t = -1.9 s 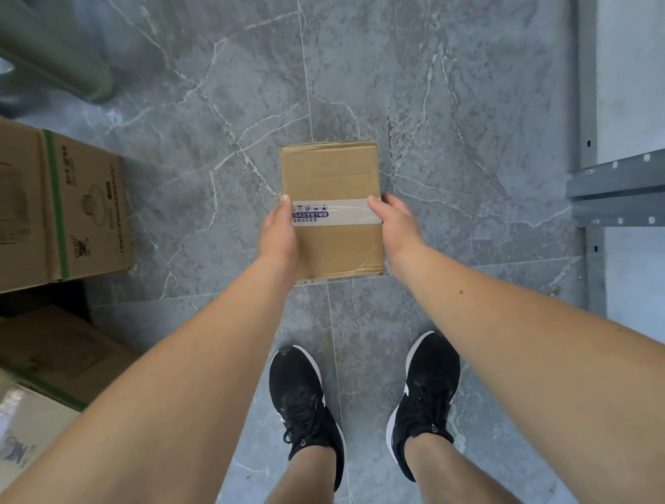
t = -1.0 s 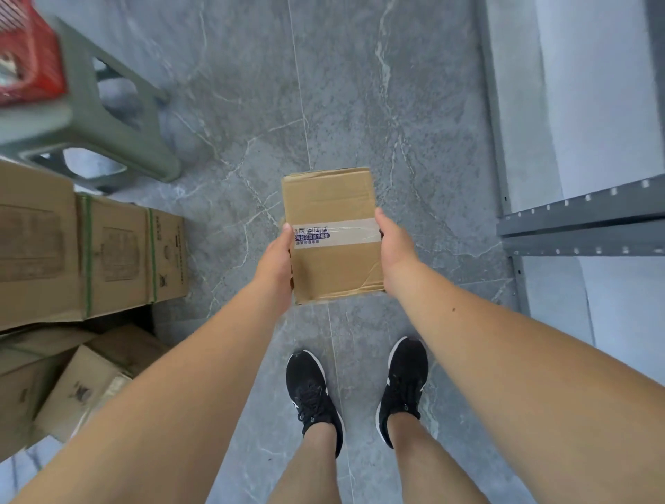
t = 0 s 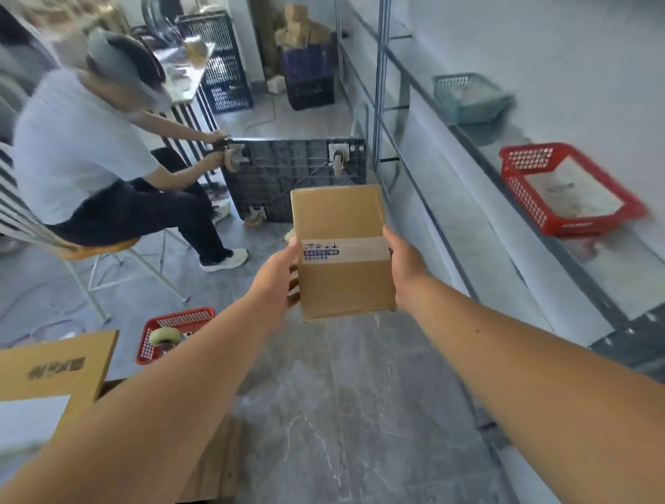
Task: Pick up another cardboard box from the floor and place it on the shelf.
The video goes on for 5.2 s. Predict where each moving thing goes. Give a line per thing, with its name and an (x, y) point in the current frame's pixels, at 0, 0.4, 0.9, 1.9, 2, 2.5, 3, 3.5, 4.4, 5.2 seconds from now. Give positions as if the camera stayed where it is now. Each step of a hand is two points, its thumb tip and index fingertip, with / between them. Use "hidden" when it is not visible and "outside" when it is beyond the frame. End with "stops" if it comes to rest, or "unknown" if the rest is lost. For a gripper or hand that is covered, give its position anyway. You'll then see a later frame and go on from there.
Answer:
small cardboard box with handwritten note: (342, 251) (305, 69) outside hidden hidden hidden hidden hidden hidden hidden
left hand: (300, 239)/(315, 253) (203, 13)/(246, 67) unknown
right hand: (380, 226)/(367, 241) (379, 11)/(362, 58) unknown

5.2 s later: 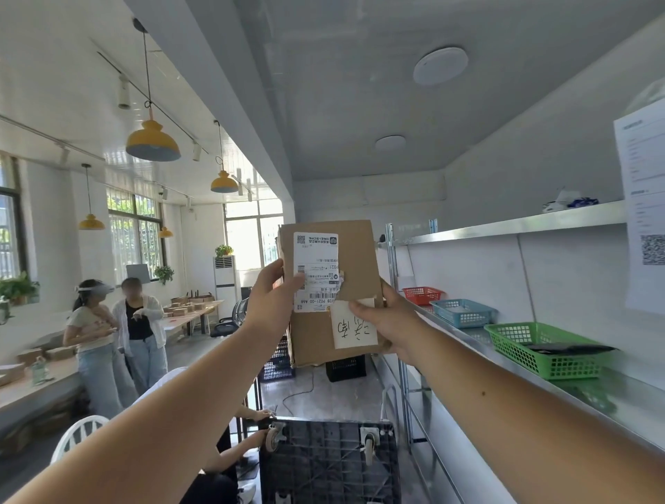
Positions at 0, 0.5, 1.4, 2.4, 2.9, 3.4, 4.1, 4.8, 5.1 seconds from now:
small cardboard box with handwritten note: (332, 293) (319, 287) (305, 266) (289, 279) (299, 283) (314, 298) (299, 294) (304, 295) (318, 302)
left hand: (299, 278)/(291, 259) (270, 253)/(256, 254) (213, 274)/(235, 279) (183, 267)/(231, 282) (239, 292)/(255, 308) (258, 335)/(280, 326) (236, 270)/(278, 289) (242, 271)/(284, 287) (257, 280)/(300, 293)
right hand: (345, 304)/(354, 282) (344, 304)/(365, 275) (349, 247)/(347, 249) (333, 266)/(348, 252) (335, 259)/(324, 263) (357, 262)/(340, 275) (347, 259)/(324, 276) (350, 260)/(332, 277) (364, 269)/(347, 288)

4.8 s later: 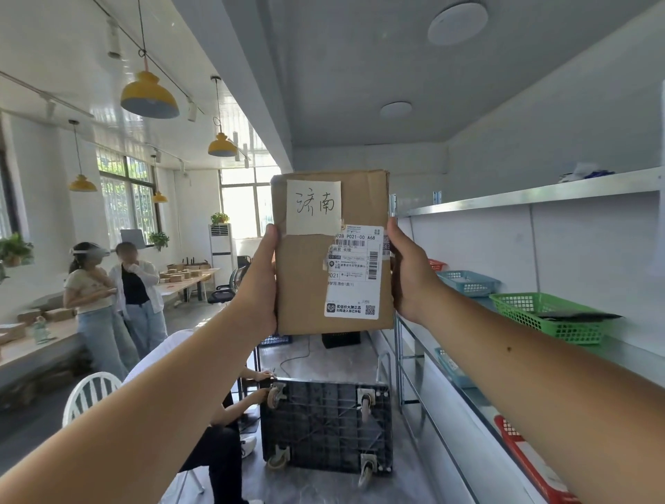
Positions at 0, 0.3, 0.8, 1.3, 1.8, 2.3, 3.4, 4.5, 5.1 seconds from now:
small cardboard box with handwritten note: (332, 253) (346, 260) (403, 271) (516, 283) outside outside hidden hidden hidden
left hand: (272, 225)/(312, 243) (286, 235)/(327, 251) (343, 245)/(386, 268) (436, 250)/(483, 273) (558, 283)/(638, 315) outside unknown
right hand: (384, 216)/(359, 236) (397, 227)/(373, 247) (460, 241)/(432, 265) (602, 245)/(552, 273) outside outside unknown

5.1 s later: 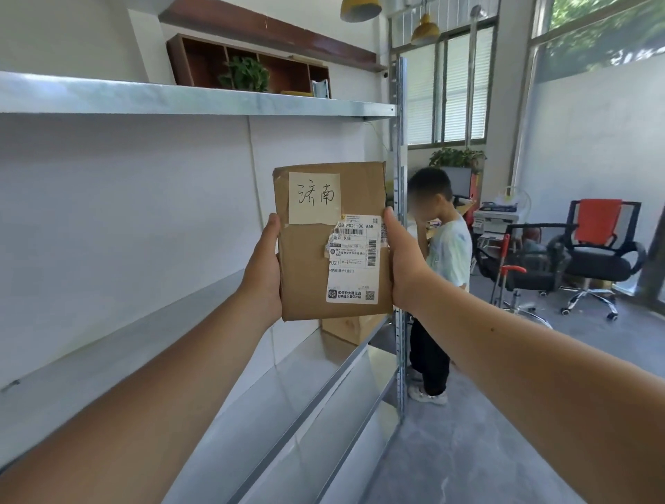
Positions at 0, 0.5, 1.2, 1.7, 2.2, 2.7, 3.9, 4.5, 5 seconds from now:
small cardboard box with handwritten note: (334, 241) (343, 228) (371, 206) (365, 203) (359, 205) (355, 214) (356, 211) (355, 211) (365, 207)
left hand: (275, 216)/(305, 226) (296, 204)/(317, 216) (337, 180)/(353, 196) (346, 174)/(344, 199) (354, 182)/(345, 182) (348, 190)/(344, 194) (371, 190)/(343, 197) (366, 195)/(348, 188) (366, 191)/(357, 182)
right hand: (380, 211)/(354, 235) (386, 205)/(363, 227) (405, 189)/(381, 210) (397, 194)/(381, 210) (378, 203)/(376, 213) (365, 222)/(374, 223) (366, 223)/(364, 225) (365, 217)/(368, 222) (367, 196)/(365, 203)

